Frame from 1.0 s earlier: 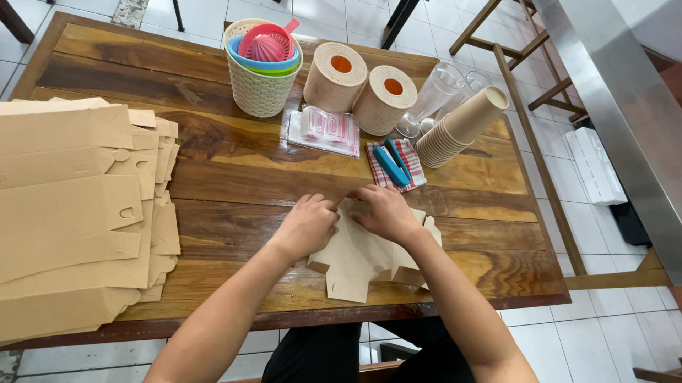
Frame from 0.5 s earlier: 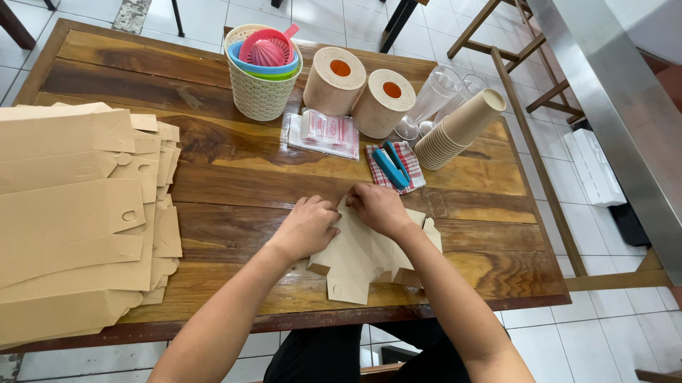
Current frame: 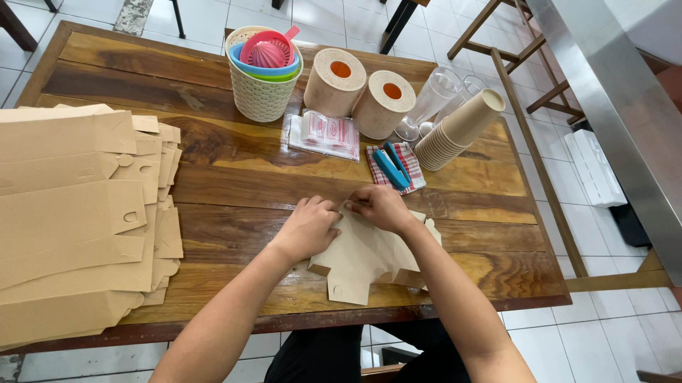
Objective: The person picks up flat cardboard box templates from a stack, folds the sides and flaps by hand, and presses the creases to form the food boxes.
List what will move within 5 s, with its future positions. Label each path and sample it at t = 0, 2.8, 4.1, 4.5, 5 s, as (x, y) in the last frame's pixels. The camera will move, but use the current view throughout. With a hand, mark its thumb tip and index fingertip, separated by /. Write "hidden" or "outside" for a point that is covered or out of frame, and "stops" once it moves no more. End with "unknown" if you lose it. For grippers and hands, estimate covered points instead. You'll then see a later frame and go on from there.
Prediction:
left hand: (336, 234)/(334, 224) outside/(446, 382) (328, 232)/(326, 204) (343, 232)/(327, 203) (353, 259)/(359, 227)
right hand: (349, 206)/(349, 203) (340, 256)/(343, 221) (331, 249)/(348, 209) (349, 251)/(360, 208) (380, 225)/(375, 193)

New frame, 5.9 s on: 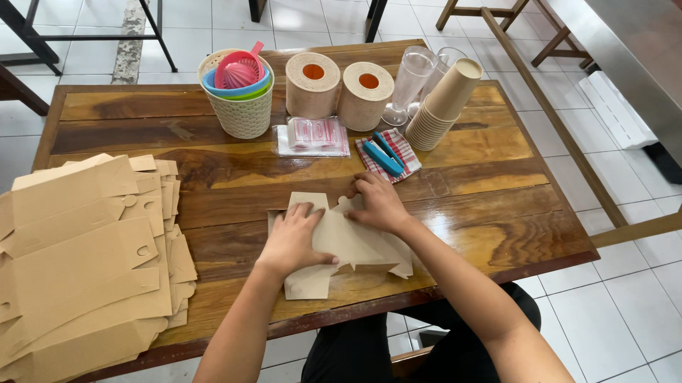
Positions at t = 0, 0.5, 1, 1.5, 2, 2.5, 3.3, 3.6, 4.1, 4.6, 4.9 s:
left hand: (335, 261)/(323, 210) (343, 263)/(332, 219) (343, 260)/(337, 218) (343, 261)/(336, 218) (344, 264)/(336, 216) (344, 262)/(334, 209) (345, 238)/(341, 213) (347, 234)/(342, 213) (345, 233)/(344, 213) (341, 235)/(343, 215) (343, 238)/(345, 214)
right hand: (345, 214)/(350, 196) (344, 224)/(348, 216) (345, 234)/(349, 231) (347, 227)/(345, 224) (348, 225)/(342, 215) (347, 229)/(341, 215) (350, 227)/(346, 218) (352, 225)/(349, 220) stops

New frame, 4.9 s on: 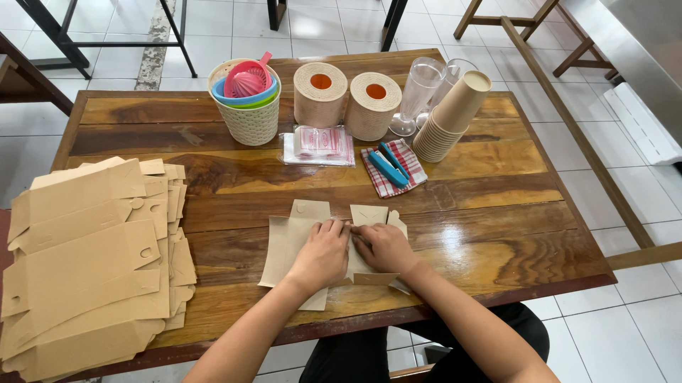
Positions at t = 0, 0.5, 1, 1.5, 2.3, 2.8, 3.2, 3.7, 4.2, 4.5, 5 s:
brown cardboard box template: (338, 252) (338, 253) (339, 252) (338, 252) (324, 245) (319, 242) stops
left hand: (344, 250)/(347, 226) (344, 248)/(347, 226) (349, 246)/(349, 225) (353, 253)/(343, 219) (338, 247)/(331, 214) (341, 254)/(326, 207) (343, 254)/(345, 226) (340, 238)/(343, 223) (339, 235)/(342, 227) (345, 234)/(348, 218) (345, 233)/(348, 217)
right hand: (355, 240)/(355, 232) (354, 240)/(357, 233) (366, 232)/(378, 229) (369, 235)/(368, 202) (355, 224)/(351, 201) (352, 233)/(354, 219) (352, 229)/(351, 219) (346, 227)/(356, 226) (356, 228)/(354, 219) (363, 226)/(364, 219) (362, 225)/(359, 219)

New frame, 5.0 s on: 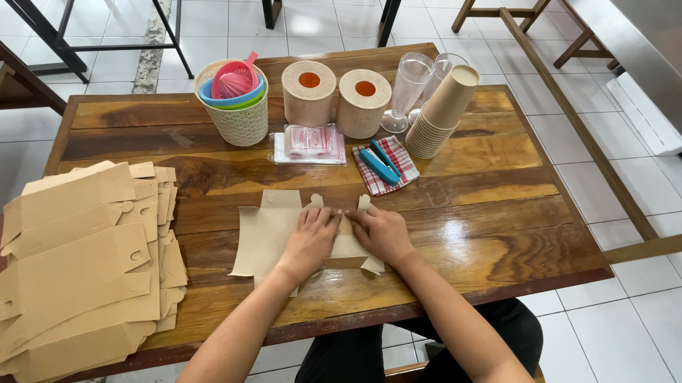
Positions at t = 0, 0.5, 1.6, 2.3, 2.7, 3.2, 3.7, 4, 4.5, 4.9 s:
left hand: (337, 231)/(340, 215) (336, 233)/(342, 216) (335, 234)/(330, 214) (335, 234)/(328, 215) (334, 236)/(329, 215) (329, 245)/(322, 219) (341, 256)/(337, 245) (348, 261)/(348, 230) (350, 253)/(347, 224) (353, 245)/(351, 217)
right hand: (353, 223)/(350, 217) (354, 221)/(355, 217) (350, 226)/(341, 217) (355, 228)/(347, 217) (356, 227)/(354, 216) (374, 215)/(375, 221) (356, 235)/(354, 201) (357, 237)/(362, 195) (358, 227)/(359, 223) (357, 228)/(356, 220)

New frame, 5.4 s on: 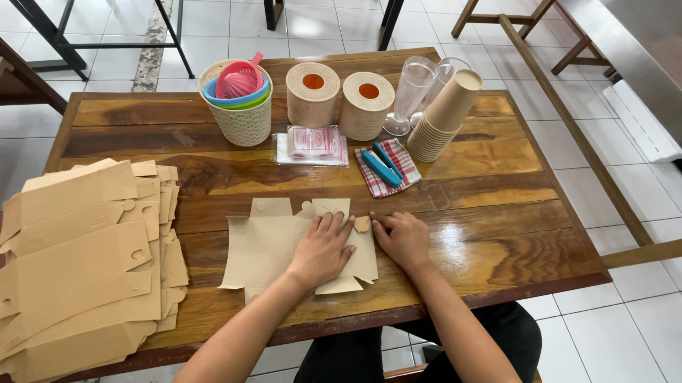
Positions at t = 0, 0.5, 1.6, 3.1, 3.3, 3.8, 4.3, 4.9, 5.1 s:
left hand: (355, 247)/(352, 220) (355, 245)/(354, 219) (354, 247)/(352, 219) (354, 247)/(352, 221) (355, 249)/(352, 221) (356, 258)/(361, 223) (354, 259)/(361, 224) (347, 249)/(343, 210) (325, 228)/(313, 191)
right hand: (372, 223)/(374, 219) (363, 229)/(361, 220) (366, 229)/(370, 217) (364, 230)/(367, 219) (365, 229)/(371, 215) (369, 230)/(371, 222) (366, 232)/(368, 225) (396, 212)/(385, 221) (371, 243)/(382, 220)

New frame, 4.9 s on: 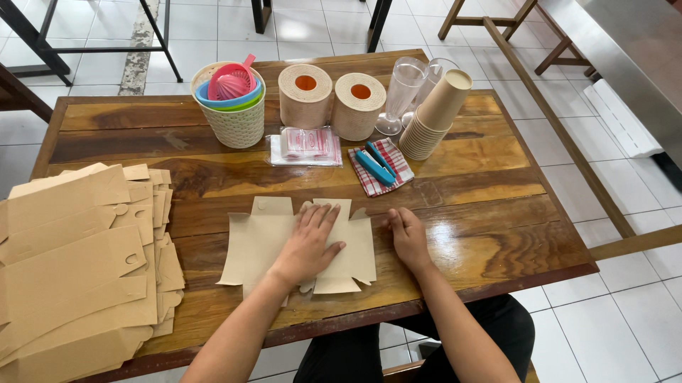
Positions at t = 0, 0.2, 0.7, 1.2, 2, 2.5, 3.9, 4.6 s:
brown cardboard box template: (299, 248) (299, 248) (308, 239) (322, 232) (327, 226) (334, 195) (351, 164) (327, 150)
left hand: (344, 247)/(339, 208) (321, 226)/(309, 190) (255, 229)/(238, 220) (271, 216)/(256, 195) (315, 212)/(321, 188) (266, 136)/(267, 127) (227, 146)/(258, 116) (290, 141)/(292, 117)
right hand: (391, 209)/(381, 218) (368, 241)/(378, 217) (373, 214)/(380, 214) (390, 213)/(399, 200) (341, 218)/(376, 146) (378, 132)/(384, 127) (431, 118)/(441, 112) (400, 128)/(414, 113)

